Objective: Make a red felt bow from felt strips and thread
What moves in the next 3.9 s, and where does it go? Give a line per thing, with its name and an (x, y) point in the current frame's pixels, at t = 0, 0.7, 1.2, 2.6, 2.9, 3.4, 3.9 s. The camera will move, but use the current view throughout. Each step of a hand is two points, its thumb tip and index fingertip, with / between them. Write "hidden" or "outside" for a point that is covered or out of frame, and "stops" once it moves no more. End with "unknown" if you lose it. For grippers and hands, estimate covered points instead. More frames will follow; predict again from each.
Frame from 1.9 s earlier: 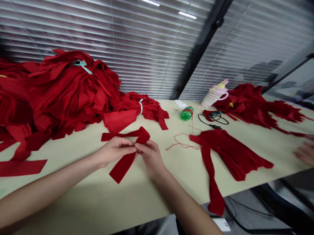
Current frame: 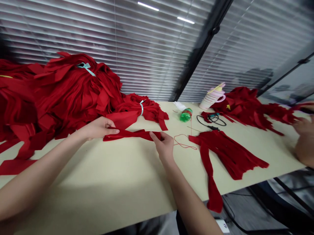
red felt strip: (134, 134) (126, 134) (128, 135) stops
left hand: (121, 133)/(114, 135) (113, 136)/(106, 136) (111, 138)/(102, 141) (128, 139)/(129, 138) (129, 139)/(129, 139) (127, 138)/(127, 138) (124, 141)/(126, 141)
right hand: (151, 133)/(157, 141) (142, 131)/(144, 132) (143, 131)/(145, 134) (140, 137)/(142, 139) (141, 137)/(142, 139) (141, 138)/(143, 141) (145, 133)/(147, 135)

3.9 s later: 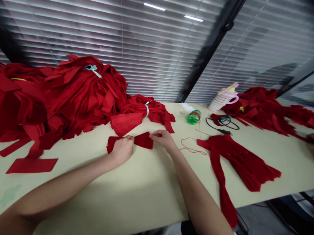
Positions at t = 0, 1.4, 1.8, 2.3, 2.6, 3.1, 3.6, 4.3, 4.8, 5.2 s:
right hand: (150, 136)/(152, 138) (148, 137)/(151, 138) (148, 142)/(151, 143) (149, 142)/(152, 144) (149, 143)/(152, 143) (150, 138)/(152, 139) (153, 143)/(153, 143) (152, 139)/(153, 140) (138, 145)/(136, 145) (139, 147)/(137, 146)

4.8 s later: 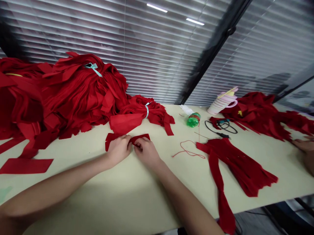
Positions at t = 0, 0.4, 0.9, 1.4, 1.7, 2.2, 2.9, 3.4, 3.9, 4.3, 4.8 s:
left hand: (129, 142)/(130, 141) (129, 143)/(130, 141) (132, 148)/(132, 137) (132, 149)/(132, 137) (129, 150)/(132, 138) (132, 150)/(131, 137) (133, 150)/(131, 136) (133, 150)/(131, 136) (133, 151)/(131, 136) (132, 149)/(131, 136) (130, 142)/(130, 140)
right hand: (137, 147)/(135, 147) (138, 148)/(136, 147) (138, 149)/(134, 145) (137, 151)/(134, 145) (137, 155)/(133, 146) stops

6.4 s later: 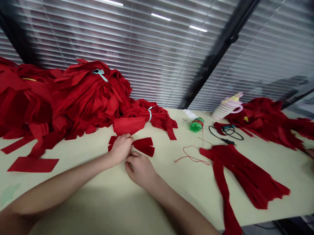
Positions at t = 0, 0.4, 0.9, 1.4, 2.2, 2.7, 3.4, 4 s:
red felt strip: (134, 147) (134, 147) (133, 152) (133, 155) (130, 154) (132, 149) hidden hidden
left hand: (131, 144)/(132, 144) (132, 144)/(132, 144) (133, 152)/(134, 151) (134, 160)/(138, 155) outside stops
right hand: (129, 162)/(129, 166) (130, 163)/(130, 167) (140, 155)/(138, 153) (139, 158)/(138, 157) (137, 158)/(136, 158) (141, 148)/(139, 149) (139, 148)/(138, 150) (138, 152)/(137, 148)

